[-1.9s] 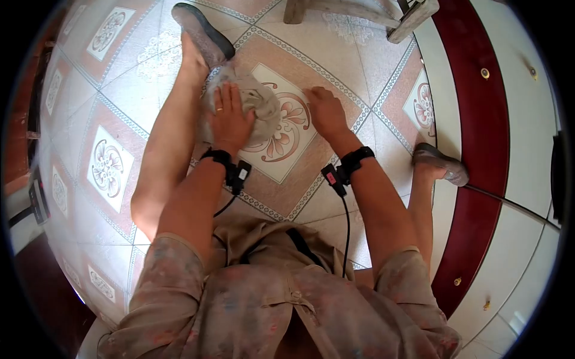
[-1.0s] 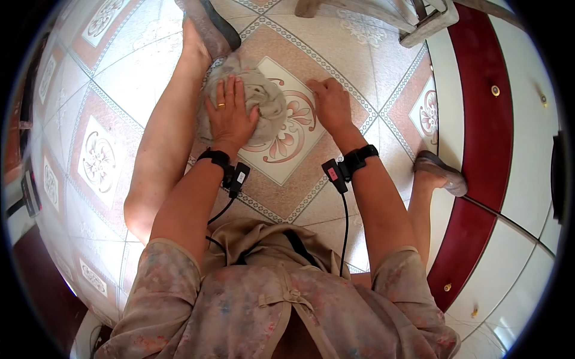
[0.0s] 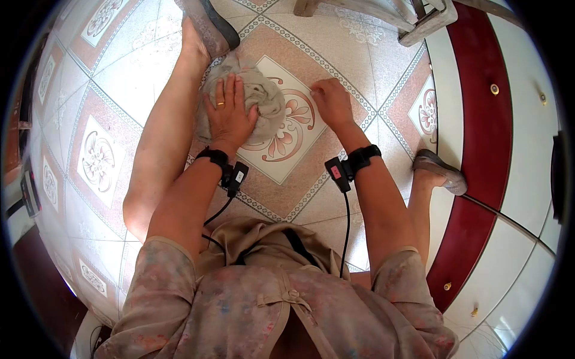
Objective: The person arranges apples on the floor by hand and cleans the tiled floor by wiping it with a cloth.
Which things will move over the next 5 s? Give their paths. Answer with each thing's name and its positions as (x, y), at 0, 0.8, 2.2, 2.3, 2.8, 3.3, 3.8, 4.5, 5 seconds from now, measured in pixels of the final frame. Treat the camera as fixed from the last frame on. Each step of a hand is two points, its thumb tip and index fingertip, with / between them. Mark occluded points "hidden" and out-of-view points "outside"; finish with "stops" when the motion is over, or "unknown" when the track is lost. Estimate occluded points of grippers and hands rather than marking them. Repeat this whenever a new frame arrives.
grey cleaning cloth: (248, 101) (272, 123) (283, 111) (285, 118) (322, 161) (260, 84) (287, 170) (344, 110) (301, 154)
left hand: (252, 107)/(239, 79) (292, 152)/(296, 121) (312, 141)/(310, 113) (313, 149)/(311, 121) (332, 178)/(342, 155) (270, 96)/(263, 69) (300, 198)/(301, 169) (355, 130)/(368, 103) (314, 186)/(321, 152)
right hand: (316, 92)/(316, 88) (299, 118)/(298, 100) (305, 97)/(302, 79) (309, 107)/(307, 89) (347, 153)/(351, 135) (264, 131)/(274, 100) (298, 205)/(298, 190) (366, 114)/(369, 97) (323, 159)/(326, 137)

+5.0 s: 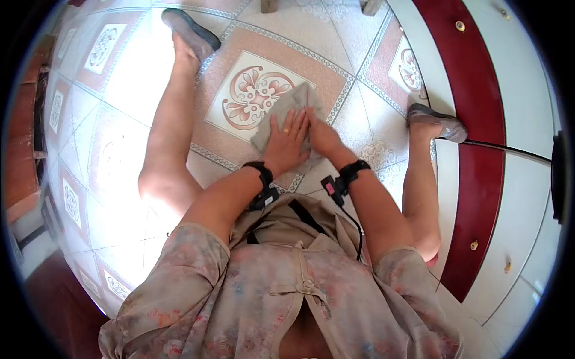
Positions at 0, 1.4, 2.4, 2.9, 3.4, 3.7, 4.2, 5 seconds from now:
grey cleaning cloth: (289, 124) (275, 174) (282, 175) (282, 168) (253, 173) (227, 179) (215, 140) (213, 112)
left hand: (307, 152)/(305, 118) (263, 221)/(259, 208) (273, 223)/(271, 213) (271, 200)/(275, 182) (247, 202)/(244, 188) (223, 189)/(211, 173) (225, 158)/(205, 137) (224, 135)/(207, 113)
right hand: (310, 125)/(309, 106) (292, 205)/(287, 193) (294, 197)/(289, 190) (304, 172)/(297, 160) (269, 176)/(264, 167) (236, 188)/(225, 177) (227, 153)/(214, 133) (223, 127)/(214, 107)

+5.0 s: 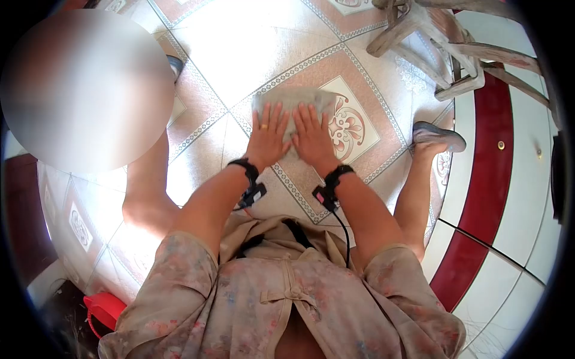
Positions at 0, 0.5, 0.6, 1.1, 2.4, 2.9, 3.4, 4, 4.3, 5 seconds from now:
grey cleaning cloth: (292, 115) (293, 164) (300, 159) (328, 129) (328, 168) (273, 194) stops
left hand: (290, 141)/(286, 112) (290, 202)/(290, 170) (295, 196)/(298, 164) (281, 142)/(278, 117) (274, 144)/(276, 122) (256, 189)/(252, 168) (246, 207)/(247, 197) (244, 220)/(244, 212) (248, 226)/(244, 217) (245, 231)/(244, 224)
right hand: (294, 134)/(296, 111) (303, 186)/(301, 164) (313, 178)/(310, 158) (320, 132)/(341, 115) (305, 179)/(327, 161) (286, 212)/(283, 196) (281, 221)/(273, 199) (278, 216)/(276, 206) (279, 202)/(270, 186) (275, 208)/(263, 193)

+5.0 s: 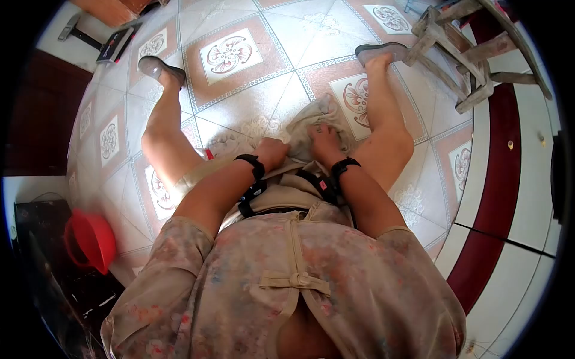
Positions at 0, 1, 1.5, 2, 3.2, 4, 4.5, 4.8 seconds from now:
grey cleaning cloth: (316, 127) (312, 39) (294, 68) (285, 94) (248, 106) (256, 60) (270, 87) (272, 87)
left hand: (281, 157)/(282, 153) (282, 77)/(279, 60) (266, 89)/(267, 74) (279, 92)/(277, 80) (240, 125)/(240, 123) (248, 72)/(249, 75) (248, 75)/(241, 67) (230, 62)/(212, 57)
right hand: (313, 144)/(307, 129) (312, 48)/(307, 36) (295, 85)/(286, 73) (280, 112)/(279, 95) (249, 126)/(239, 113) (255, 74)/(249, 66) (290, 81)/(282, 77) (296, 77)/(287, 71)

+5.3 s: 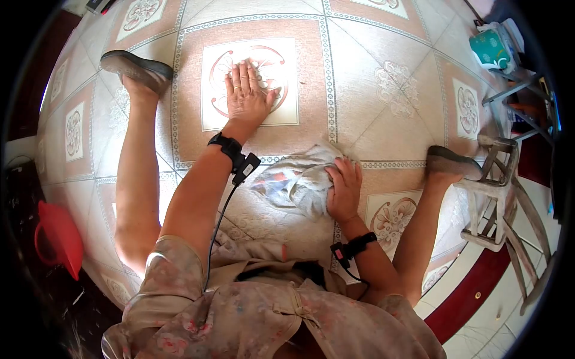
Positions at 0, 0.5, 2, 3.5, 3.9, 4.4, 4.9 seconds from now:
grey cleaning cloth: (300, 181) (305, 182) (303, 184) (274, 196) (276, 202) (280, 198) (276, 211)
left hand: (276, 88)/(250, 64) (307, 104)/(305, 79) (231, 136)/(229, 139) (57, 272)/(57, 273) (69, 260)/(67, 256) (140, 276)/(142, 264) (178, 307)/(177, 295)
right hand: (336, 185)/(329, 170) (336, 185)/(331, 170) (328, 187)/(327, 171) (291, 221)/(291, 205) (290, 221)/(290, 204) (295, 221)/(296, 201) (291, 226)/(293, 207)

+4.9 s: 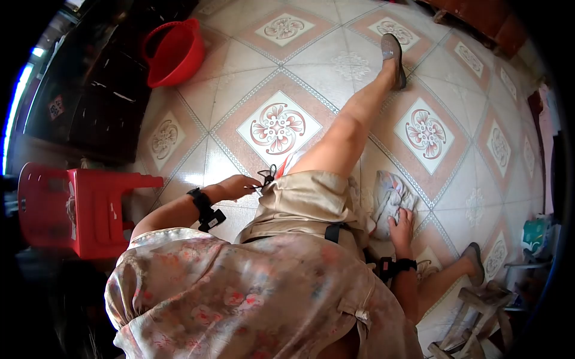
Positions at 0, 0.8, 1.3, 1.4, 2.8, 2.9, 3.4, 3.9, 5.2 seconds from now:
grey cleaning cloth: (391, 203) (395, 206) (380, 179) (368, 158) (203, 133) (198, 137) (222, 100) (234, 130) (228, 118)
left hand: (253, 192)/(261, 185) (164, 226)/(164, 225) (230, 165)/(230, 160) (242, 158)/(243, 151) (201, 148)/(199, 134) (192, 150)/(191, 137) (222, 108)/(227, 96) (234, 156)/(237, 140) (197, 60)/(196, 60)
right hand: (391, 219)/(400, 210) (389, 219)/(403, 208) (383, 186)/(388, 175) (372, 171)/(377, 161) (353, 163)/(350, 158) (355, 162)/(352, 157) (357, 164)/(354, 158) (364, 150)/(360, 145) (274, 118)/(272, 117)

